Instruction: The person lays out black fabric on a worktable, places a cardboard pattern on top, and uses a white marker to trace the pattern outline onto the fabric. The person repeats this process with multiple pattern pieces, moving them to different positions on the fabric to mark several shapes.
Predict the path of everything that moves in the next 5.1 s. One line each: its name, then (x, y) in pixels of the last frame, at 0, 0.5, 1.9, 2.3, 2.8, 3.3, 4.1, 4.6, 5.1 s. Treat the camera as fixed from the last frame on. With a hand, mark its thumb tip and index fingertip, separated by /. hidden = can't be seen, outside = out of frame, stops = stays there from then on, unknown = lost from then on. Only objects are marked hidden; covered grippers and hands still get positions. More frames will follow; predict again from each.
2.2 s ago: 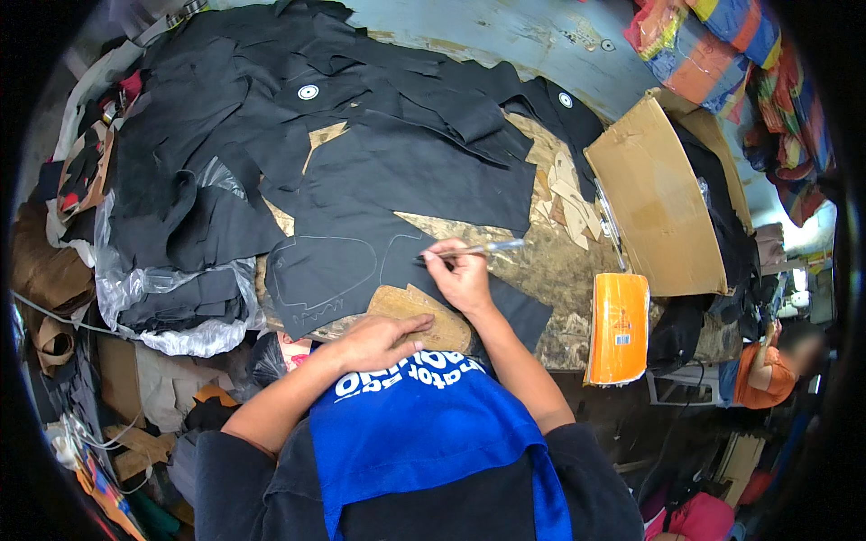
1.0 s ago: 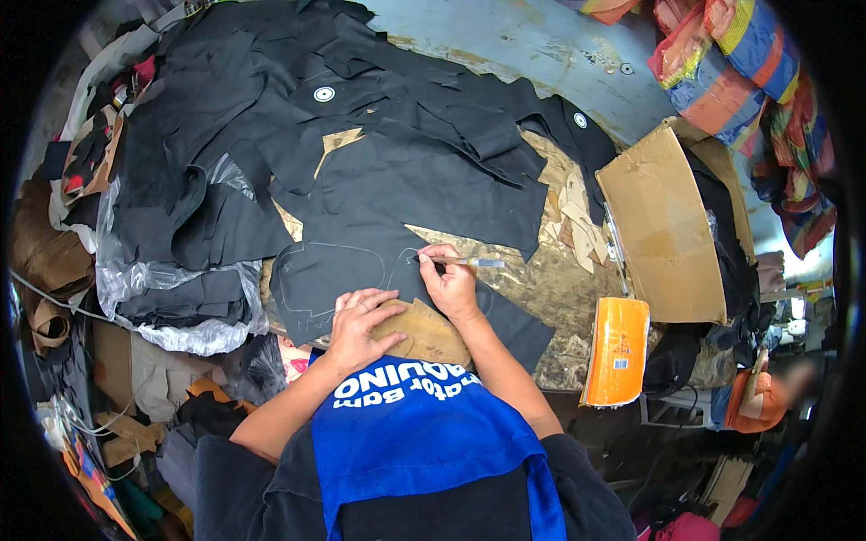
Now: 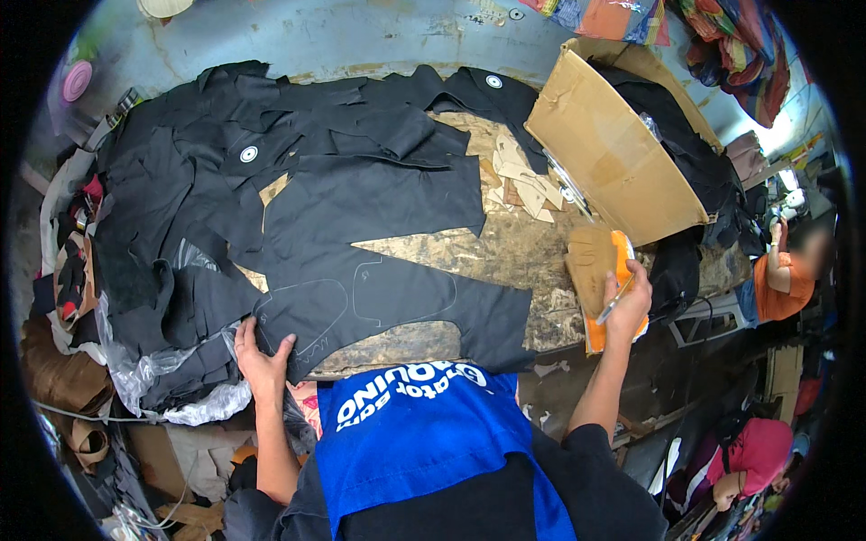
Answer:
white marker pen: (614, 302) (528, 323) (440, 207) (497, 211) (523, 236) (492, 302) (468, 233) (461, 247) (497, 302)
arched black fabric piece: (379, 291) (376, 283) (337, 208) stops
notched black fabric piece: (375, 200) (375, 200) (372, 201) (375, 155) (356, 179) (370, 286) (377, 214) (389, 215) (417, 260)
left hand: (288, 339)/(250, 318) (258, 310)/(261, 308) (295, 228)/(275, 217) (263, 181)/(252, 183) (220, 194)/(218, 186) (273, 276)/(268, 263) (295, 231)/(255, 205) (299, 253)/(292, 250) (309, 298)/(310, 287)
right hand: (609, 271)/(619, 264) (509, 294)/(521, 287) (445, 197)/(456, 185) (478, 168)/(501, 161) (513, 179)/(536, 171) (483, 269)/(495, 260) (474, 217)/(492, 205) (474, 231)/(479, 222) (508, 278)/(511, 271)

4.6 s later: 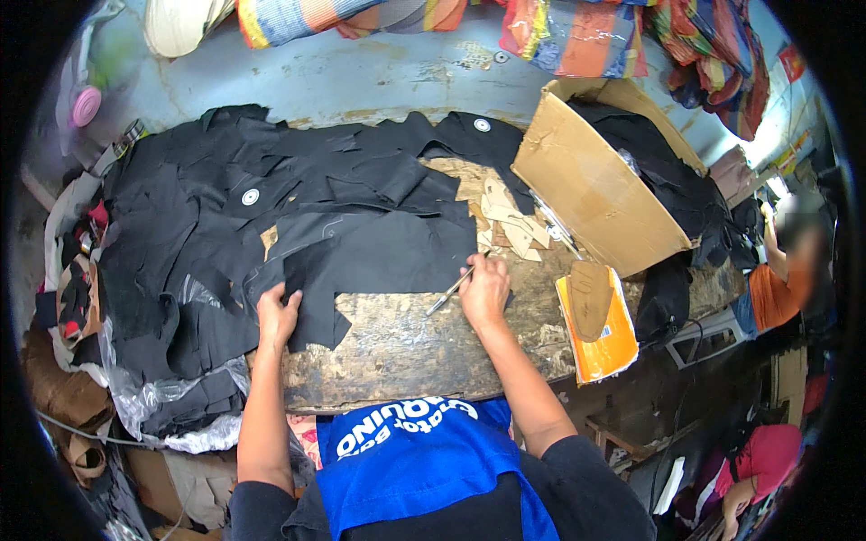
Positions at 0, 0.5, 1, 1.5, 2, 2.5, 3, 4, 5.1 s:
white marker pen: (453, 288) (489, 339) (507, 256) (543, 233) (528, 280) (392, 415) (442, 332) (377, 315) (378, 317)
long curved cardboard pattern: hidden hidden hidden (524, 205) (448, 227) (352, 345) (383, 361) (344, 344) (345, 341)
notched black fabric piece: (383, 260) (417, 301) (423, 305) (382, 319) (343, 342) stops
left hand: (299, 294)/(292, 291) (309, 337)/(309, 327) (323, 345)/(316, 334) (317, 339)/(303, 318) (324, 369)/(314, 341) (364, 370)/(369, 361) (372, 393)/(373, 370) (323, 394)/(315, 384) unknown
right hand: (465, 272)/(470, 264) (499, 316)/(501, 310) (501, 252)/(520, 228) (543, 206)/(545, 207) (483, 254)/(485, 241) (364, 404)/(367, 378) (405, 321)/(404, 297) (365, 306)/(368, 289) (365, 303)/(369, 287)

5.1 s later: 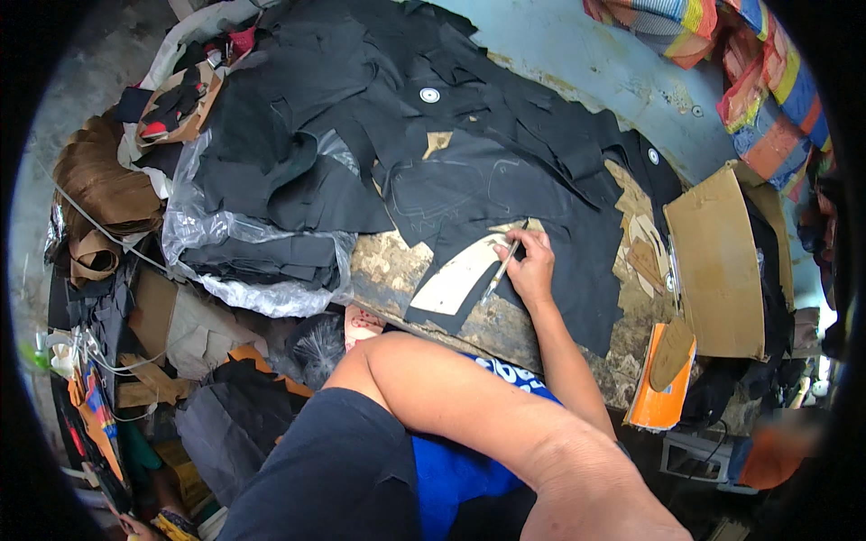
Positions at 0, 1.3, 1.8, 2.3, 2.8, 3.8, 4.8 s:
white marker pen: (502, 268) (462, 274) (521, 219) (554, 235) (524, 256) (490, 286) (539, 239)
long curved cardboard pattern: (459, 273) (467, 268) (464, 264) (476, 259) (463, 272) stops
left hand: outside (485, 345)/(473, 308) (488, 315)/(468, 277) (478, 280)/(470, 264) (474, 261)/(468, 263) (468, 255)/(471, 262) (468, 266)/(464, 265)
right hand: (498, 249)/(509, 237) (429, 293)/(434, 288) (487, 230)/(492, 231) (520, 231)/(522, 233) (501, 253)/(506, 252) (458, 307)/(463, 307) (511, 250)/(515, 254)

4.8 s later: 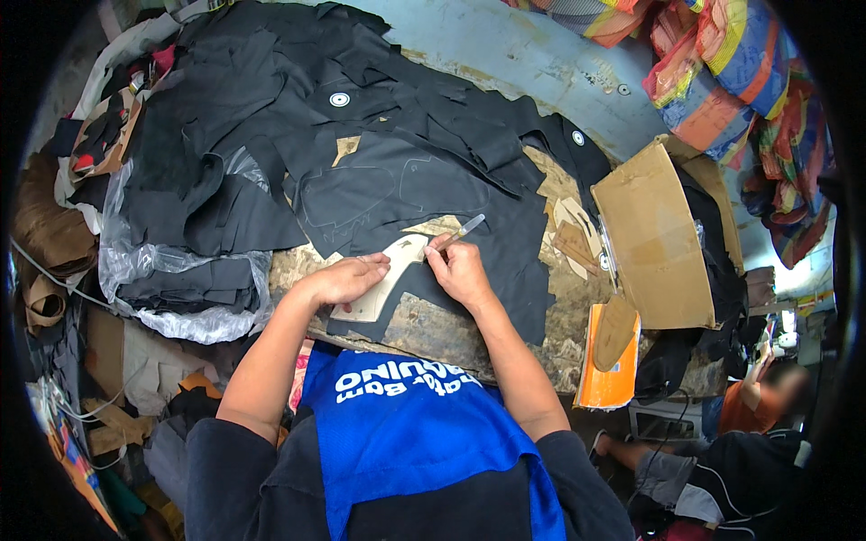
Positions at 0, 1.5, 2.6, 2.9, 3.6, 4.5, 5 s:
white marker pen: (457, 234) (442, 264) (541, 352) (524, 351) (522, 342) (508, 315) (533, 312)
long curved cardboard pattern: (383, 276) (322, 266) (473, 302) (446, 312) (419, 291) (419, 297) (425, 292)
notched black fabric piece: (440, 277) (440, 277) (448, 256) (425, 258) (419, 253) (430, 253) (413, 243)
left hand: (386, 271)/(385, 269) (329, 292)/(307, 275) (366, 290)/(342, 236) (303, 271)/(295, 218) (442, 362)/(435, 320) (442, 368)/(433, 323) unknown
right hand: (429, 248)/(434, 253) (398, 265)/(402, 265) (513, 320)/(533, 305) (491, 323)/(509, 306) (508, 309)/(511, 303) (496, 292)/(519, 284) (536, 283)/(535, 273)

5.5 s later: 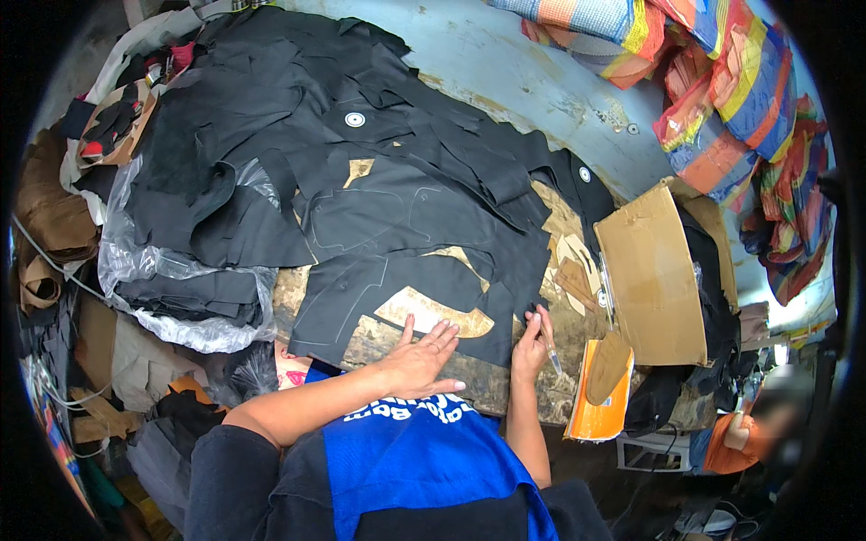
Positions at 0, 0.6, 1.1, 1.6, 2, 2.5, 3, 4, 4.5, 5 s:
white marker pen: (549, 349) (536, 343) (519, 346) (522, 351) (517, 362) (493, 361) (527, 355) (441, 309) (414, 288) (473, 280)
long curved cardboard pattern: (433, 315) (433, 313) (426, 316) (443, 293) (442, 304) (436, 319) (435, 312) (427, 307) (446, 314) (419, 306)
left hand: (460, 387)/(451, 337) (459, 388)/(452, 337) (446, 332)/(454, 306) (435, 284)/(433, 293) (440, 303)/(422, 292) (422, 346)/(422, 308) (446, 380)/(449, 329) (439, 391)/(443, 347) (431, 392)/(449, 342) (434, 389)/(452, 332)
right hand: (535, 316)/(537, 307) (534, 316)/(536, 308) (522, 318)/(524, 311) (524, 321)/(525, 315) (520, 324)/(526, 317) (467, 341)/(485, 324) (520, 321)/(519, 311) (410, 319)/(413, 318) (383, 299)/(387, 298) (440, 287)/(446, 289)

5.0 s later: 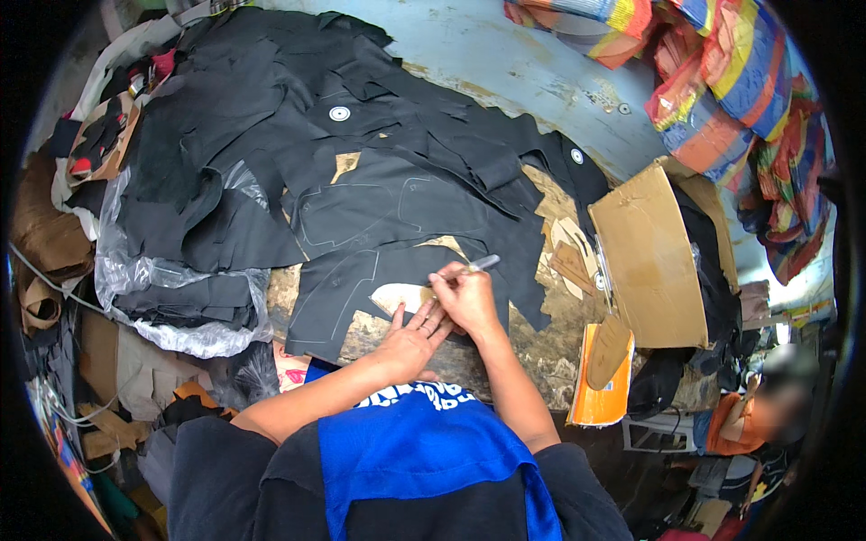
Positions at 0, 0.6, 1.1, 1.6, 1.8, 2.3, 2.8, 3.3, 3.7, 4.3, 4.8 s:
white marker pen: (467, 269) (522, 314) (461, 320) (437, 309) (464, 314) (487, 312) (491, 315) (460, 375) (468, 389) (556, 376) (552, 376)
long curved cardboard pattern: (414, 298) (429, 304) (434, 301) (439, 302) (436, 302) (412, 351) (416, 351) (407, 345) (417, 345) (545, 325) (544, 323)
arched black fabric piece: (399, 207) (399, 207) (399, 207) (399, 207) (399, 207) (399, 207) (399, 207) (399, 207) (399, 207) (399, 207) (451, 214)
notched black fabric piece: (406, 265) (406, 265) (406, 265) (406, 265) (406, 265) (406, 265) (406, 265) (406, 281) (421, 283) (401, 263) (403, 234)
left hand: (434, 380)/(448, 322) (434, 372)/(446, 321) (416, 260)/(420, 252) (413, 260)/(420, 252) (420, 271)/(424, 256) (396, 364)/(408, 346) (395, 362)/(406, 349) (347, 314)/(318, 278) (331, 301)/(313, 281) (338, 195)/(319, 160) (329, 178)/(322, 170)
right hand: (433, 278)/(439, 279) (499, 303)/(499, 309) (424, 323)/(426, 318) (406, 313)/(409, 309) (437, 314)/(438, 314) (455, 296)/(454, 297) (460, 297)/(460, 298) (443, 361)/(445, 351) (443, 373)/(450, 359) (540, 345)/(557, 345) (538, 346)/(550, 347)

